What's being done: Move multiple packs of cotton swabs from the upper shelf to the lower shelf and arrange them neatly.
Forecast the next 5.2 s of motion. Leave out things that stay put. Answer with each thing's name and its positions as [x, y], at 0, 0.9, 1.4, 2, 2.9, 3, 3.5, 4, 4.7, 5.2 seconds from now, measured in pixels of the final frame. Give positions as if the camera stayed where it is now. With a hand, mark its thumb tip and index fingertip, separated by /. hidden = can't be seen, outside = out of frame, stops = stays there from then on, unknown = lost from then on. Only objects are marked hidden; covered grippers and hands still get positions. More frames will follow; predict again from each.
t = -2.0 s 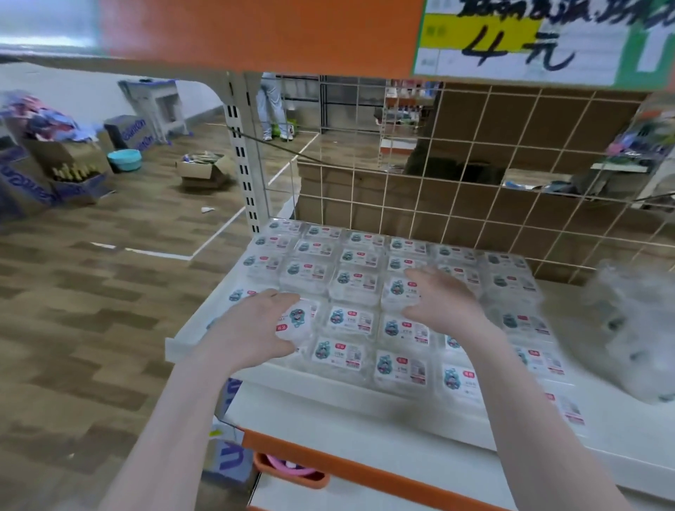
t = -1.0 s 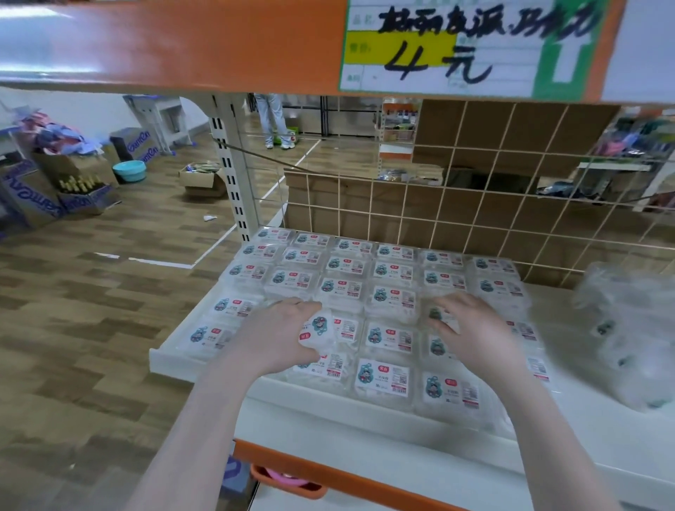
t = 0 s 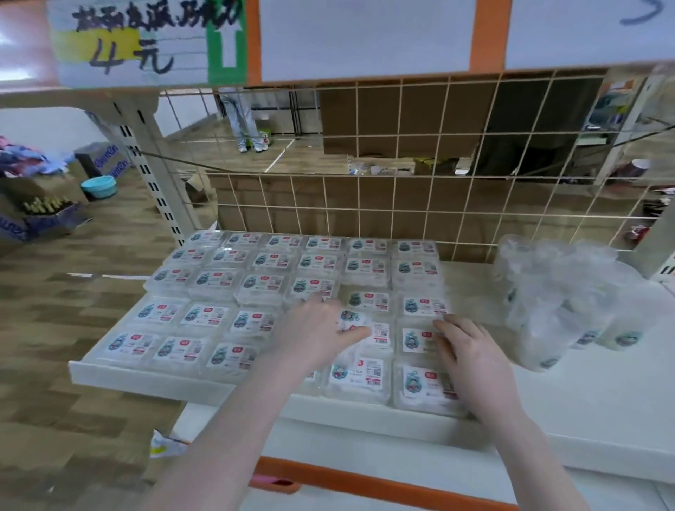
clear cotton swab box: [351, 321] [369, 324] [376, 305] [377, 291] [356, 295] [356, 295] hidden hidden hidden hidden
left hand: [374, 326]/[344, 299] [378, 339]/[380, 290] [385, 319]/[383, 292] [384, 304]/[387, 278] [408, 336]/[408, 303] [432, 352]/[430, 314] outside outside outside outside
right hand: [438, 347]/[438, 332] [439, 343]/[438, 330] [439, 342]/[438, 332] [439, 338]/[437, 335] [536, 440]/[545, 436] [569, 477]/[588, 471] outside unknown

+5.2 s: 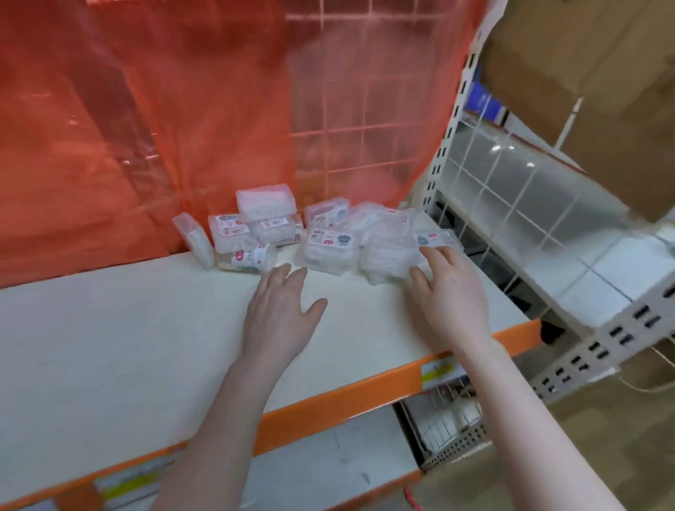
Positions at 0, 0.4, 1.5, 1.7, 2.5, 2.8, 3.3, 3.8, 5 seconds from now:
clear cotton swab box: [330, 250] [330, 250] [339, 249] [340, 251] [234, 344] [44, 466] hidden hidden outside
clear cotton swab box: [388, 257] [384, 251] [423, 266] [429, 271] [349, 310] [195, 411] outside hidden outside
left hand: [321, 293]/[301, 260] [325, 280]/[300, 249] [342, 262]/[344, 223] [349, 264]/[339, 234] [248, 362]/[232, 310] [56, 508]/[16, 437] unknown
right hand: [416, 268]/[426, 248] [380, 256]/[393, 238] [418, 277]/[428, 249] [424, 282]/[434, 247] [349, 323]/[345, 276] [202, 427]/[200, 366] outside unknown

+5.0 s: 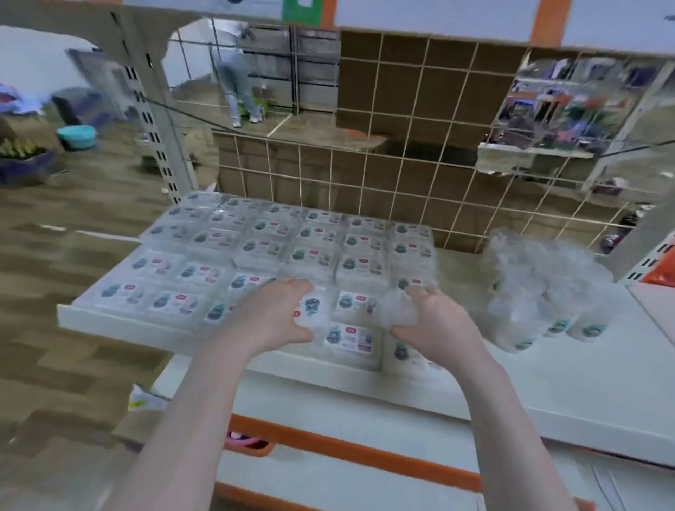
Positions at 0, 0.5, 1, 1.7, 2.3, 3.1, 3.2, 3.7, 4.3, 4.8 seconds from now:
clear cotton swab box: [310, 308] [314, 300] [318, 298] [326, 296] [320, 302] [298, 298] [294, 298] [272, 311] [190, 303] [116, 283]
clear cotton swab box: [397, 309] [392, 293] [421, 288] [427, 307] [423, 309] [416, 281] [415, 279] stops
left hand: [317, 328]/[317, 276] [316, 318]/[322, 270] [325, 316]/[326, 269] [336, 316]/[331, 266] [329, 325]/[324, 274] [310, 318]/[301, 266] [306, 319]/[296, 266] [294, 326]/[276, 277] [209, 320]/[186, 265] [118, 292]/[95, 273]
right hand: [392, 320]/[403, 285] [379, 303]/[389, 270] [417, 295]/[438, 258] [412, 335]/[443, 286] [419, 329]/[409, 278] [419, 285]/[425, 271] [419, 284]/[423, 267] [419, 287]/[424, 273] [333, 297]/[338, 279] [262, 310]/[262, 291]

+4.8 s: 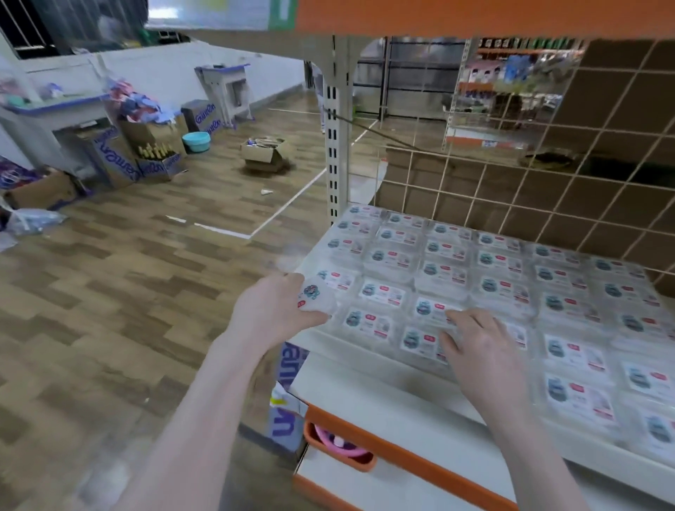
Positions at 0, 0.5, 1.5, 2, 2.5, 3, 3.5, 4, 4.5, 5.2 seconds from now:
clear cotton swab box: [313, 296] [337, 277] [336, 283] [343, 280] [344, 273] [344, 273] hidden hidden hidden hidden
left hand: [328, 309]/[300, 286] [350, 276]/[320, 286] [345, 295]/[338, 261] [353, 286]/[336, 254] [363, 277]/[332, 258] [354, 275]/[324, 257] [389, 281]/[363, 249] outside unknown
right hand: [450, 343]/[453, 323] [436, 332]/[439, 312] [436, 328]/[438, 314] [434, 328]/[438, 315] [435, 334]/[441, 322] [459, 349]/[463, 331] [561, 397]/[583, 381] outside unknown

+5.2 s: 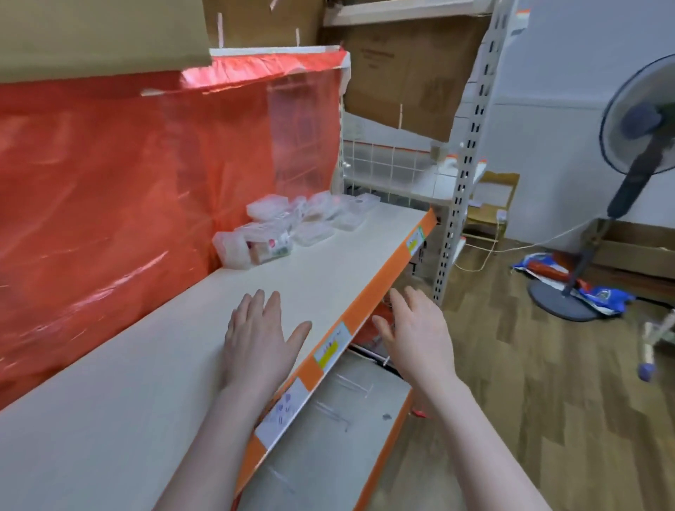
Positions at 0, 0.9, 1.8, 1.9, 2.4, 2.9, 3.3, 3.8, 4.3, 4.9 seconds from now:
clear cotton swab box: [313, 233] [313, 233] [320, 230] [320, 231] [324, 240] [297, 278] [228, 432] outside hidden hidden
clear cotton swab box: [347, 220] [350, 214] [376, 215] [381, 214] [388, 211] [358, 224] [316, 316] outside hidden hidden
left hand: [306, 313]/[274, 283] [315, 251]/[282, 251] [339, 228]/[317, 210] [338, 228]/[318, 210] [344, 235]/[321, 224] [324, 269]/[291, 251] [274, 418]/[214, 393] unknown
right hand: [379, 321]/[394, 303] [352, 231]/[347, 217] [373, 227]/[362, 211] [378, 227]/[368, 212] [387, 223]/[383, 218] [358, 234]/[350, 225] [317, 320]/[295, 307] outside unknown

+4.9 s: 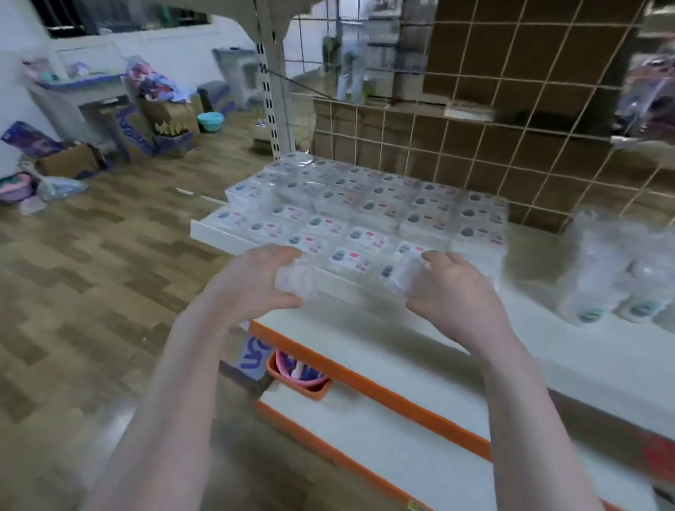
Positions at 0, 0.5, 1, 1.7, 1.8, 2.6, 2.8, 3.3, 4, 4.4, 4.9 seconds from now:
clear cotton swab box: [295, 279] [243, 239] [236, 226] [224, 218] [222, 217] [230, 216] [230, 218] [223, 220] [221, 219] [215, 215] [206, 223]
clear cotton swab box: [409, 274] [319, 244] [291, 221] [271, 193] [263, 182] [297, 222] [284, 220] [281, 221] [284, 217] [278, 205] [280, 203]
left hand: [305, 298]/[302, 244] [236, 247]/[249, 204] [225, 230]/[242, 195] [208, 220]/[230, 188] [207, 218]/[229, 185] [217, 218]/[236, 185] [216, 218]/[234, 187] [208, 223]/[228, 191] [206, 222]/[225, 190] [198, 218]/[219, 184] [188, 228]/[213, 192]
right hand: [414, 291]/[419, 251] [318, 252]/[334, 228] [287, 230]/[302, 206] [255, 202]/[276, 171] [248, 194]/[268, 160] [289, 233]/[313, 203] [256, 232]/[310, 205] [277, 239]/[277, 202] [282, 226]/[291, 202] [280, 214]/[289, 200] [282, 213]/[291, 198]

